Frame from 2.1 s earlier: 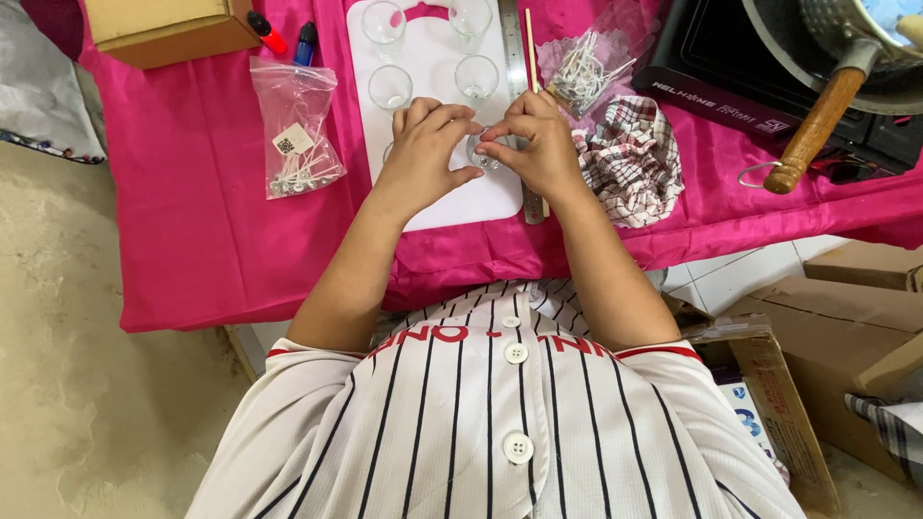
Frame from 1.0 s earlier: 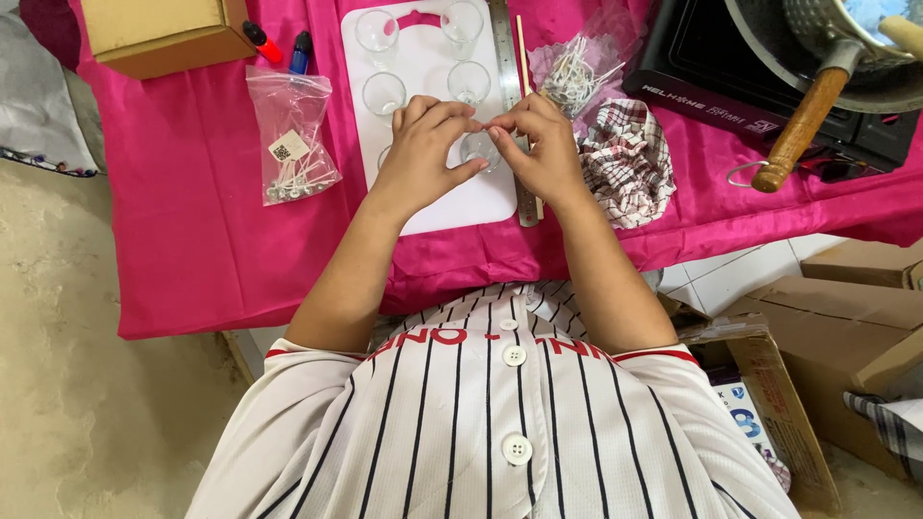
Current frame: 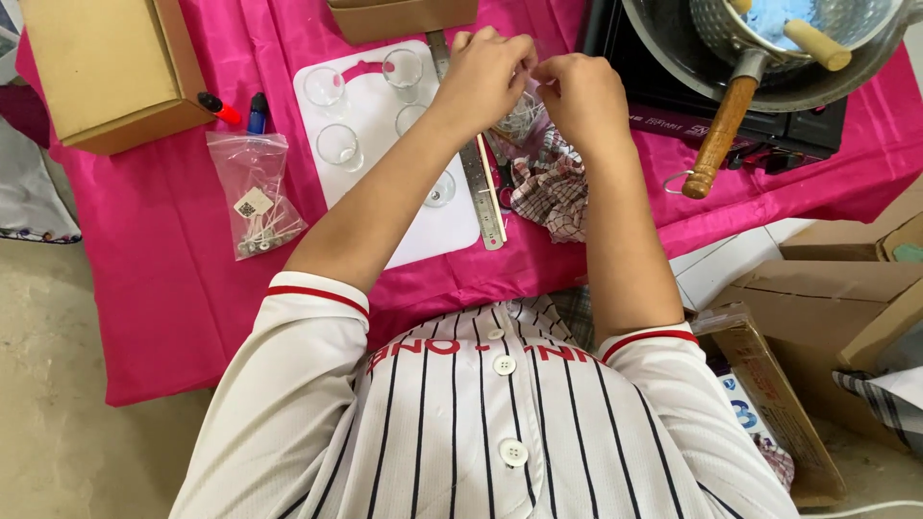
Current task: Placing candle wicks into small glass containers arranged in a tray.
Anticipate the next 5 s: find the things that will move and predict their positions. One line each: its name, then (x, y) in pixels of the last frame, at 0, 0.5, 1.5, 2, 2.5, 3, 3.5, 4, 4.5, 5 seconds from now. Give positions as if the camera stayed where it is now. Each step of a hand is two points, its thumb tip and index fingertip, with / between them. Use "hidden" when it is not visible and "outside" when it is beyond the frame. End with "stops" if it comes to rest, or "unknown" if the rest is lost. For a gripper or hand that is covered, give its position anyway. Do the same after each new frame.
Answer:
white candle wick with metal tab: hidden hidden (519, 67) (504, 91) (492, 100) (480, 105) (476, 100) (429, 95) (340, 85) (320, 81)
left hand: (516, 73)/(527, 68) (507, 119)/(513, 74) (511, 75)/(511, 68) (485, 106)/(489, 100) (487, 125)/(484, 121) (480, 126)/(477, 120) (474, 127)/(475, 122) (430, 121)/(432, 117) (356, 97)/(349, 94) (338, 85)/(324, 71)
right hand: (548, 89)/(538, 78) (547, 107)/(524, 103) (533, 75)/(535, 65) (527, 85)/(531, 79) (502, 79)/(511, 59) (488, 73)/(488, 72) (474, 88)/(477, 76) (433, 75)/(430, 71) (339, 68)/(338, 72) (323, 68)/(315, 67)

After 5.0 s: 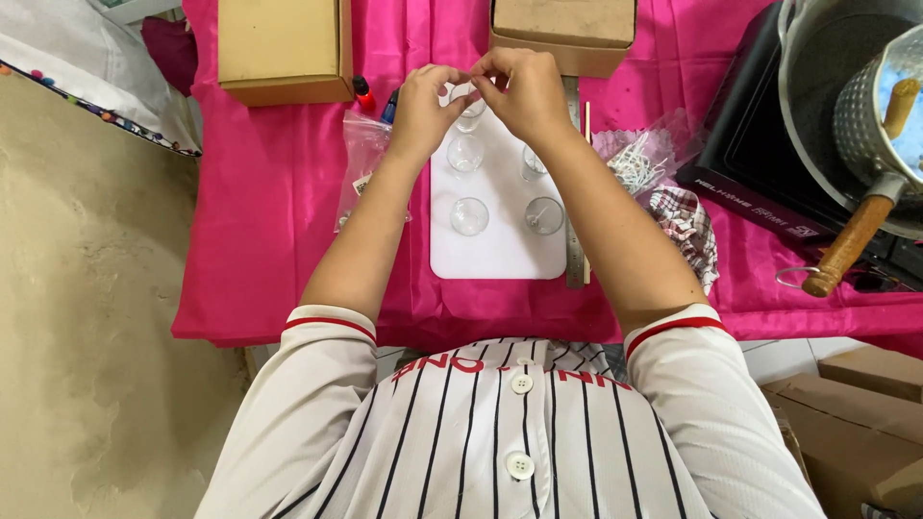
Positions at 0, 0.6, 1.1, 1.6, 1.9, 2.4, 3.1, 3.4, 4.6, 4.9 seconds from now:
left hand: (475, 97)/(467, 81) (463, 104)/(463, 87) (465, 103)/(464, 93) (465, 104)/(464, 93) (466, 104)/(464, 93) (466, 105)/(466, 91) (540, 112)/(551, 95) (608, 137)/(624, 122) (611, 153)/(635, 124) (617, 162)/(637, 120)
right hand: (476, 79)/(471, 76) (477, 93)/(469, 89) (478, 96)/(470, 91) (479, 99)/(470, 91) (479, 102)/(470, 90) (481, 105)/(471, 93) (560, 97)/(559, 89) (645, 113)/(643, 103) (641, 143)/(638, 149) (641, 139)/(642, 135)

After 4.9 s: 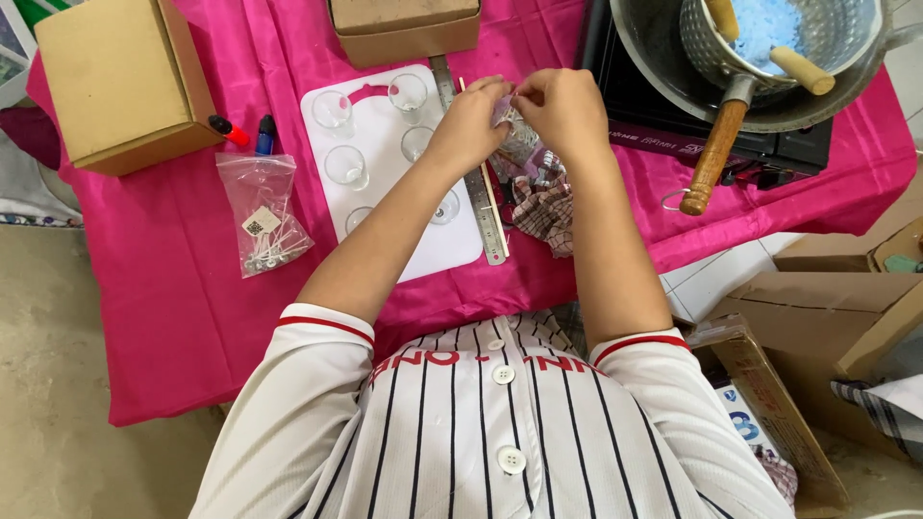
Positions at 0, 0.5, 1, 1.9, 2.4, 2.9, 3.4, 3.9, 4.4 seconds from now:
white candle wick with metal tab: (513, 105) (536, 91) (539, 93) (545, 90) (527, 92) (525, 95) stops
left hand: (505, 129)/(511, 83) (522, 114)/(519, 108) (529, 113)/(524, 105) (520, 97)/(518, 87) (522, 99)/(520, 83) (518, 102)/(521, 92) stops
right hand: (515, 101)/(516, 97) (551, 85)/(552, 84) (561, 88)/(562, 86) (572, 88)/(571, 87) (524, 101)/(530, 84) (525, 100)/(527, 96) (527, 100)/(526, 93) (529, 105)/(533, 98) (532, 111)/(535, 106)

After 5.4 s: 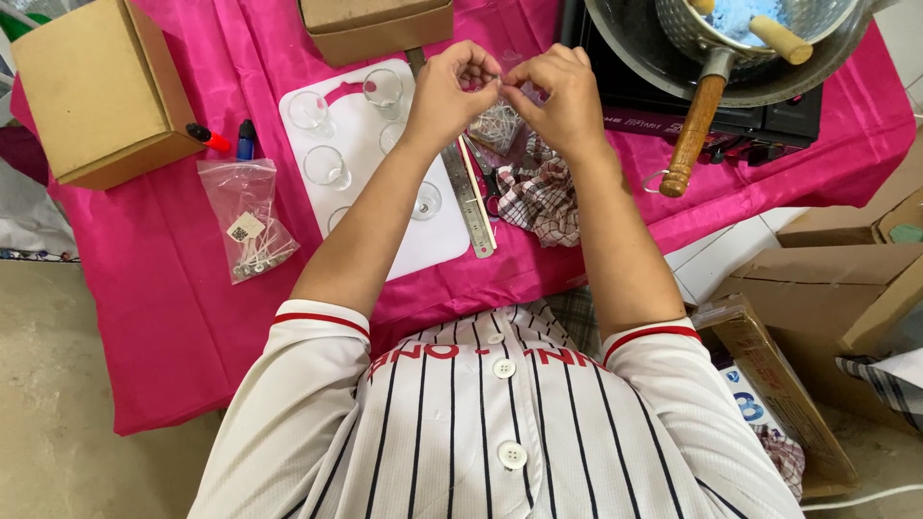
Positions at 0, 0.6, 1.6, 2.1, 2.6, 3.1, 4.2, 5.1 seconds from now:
white candle wick with metal tab: (500, 81) (501, 82) (500, 77) (498, 71) (494, 78) (460, 89) (312, 144) (322, 158)
left hand: (497, 86)/(498, 74) (487, 79)/(490, 67) (484, 73)/(483, 65) (471, 73)/(468, 68) (475, 102)/(479, 96) (446, 114)/(448, 105) (331, 159)/(326, 154) (334, 162)/(326, 162)
right hand: (500, 88)/(511, 83) (519, 96)/(523, 96) (519, 82)/(518, 81) (527, 71)/(527, 64) (518, 49)/(521, 46) (471, 61)/(479, 48) (306, 129)/(298, 132) (319, 149)/(313, 147)

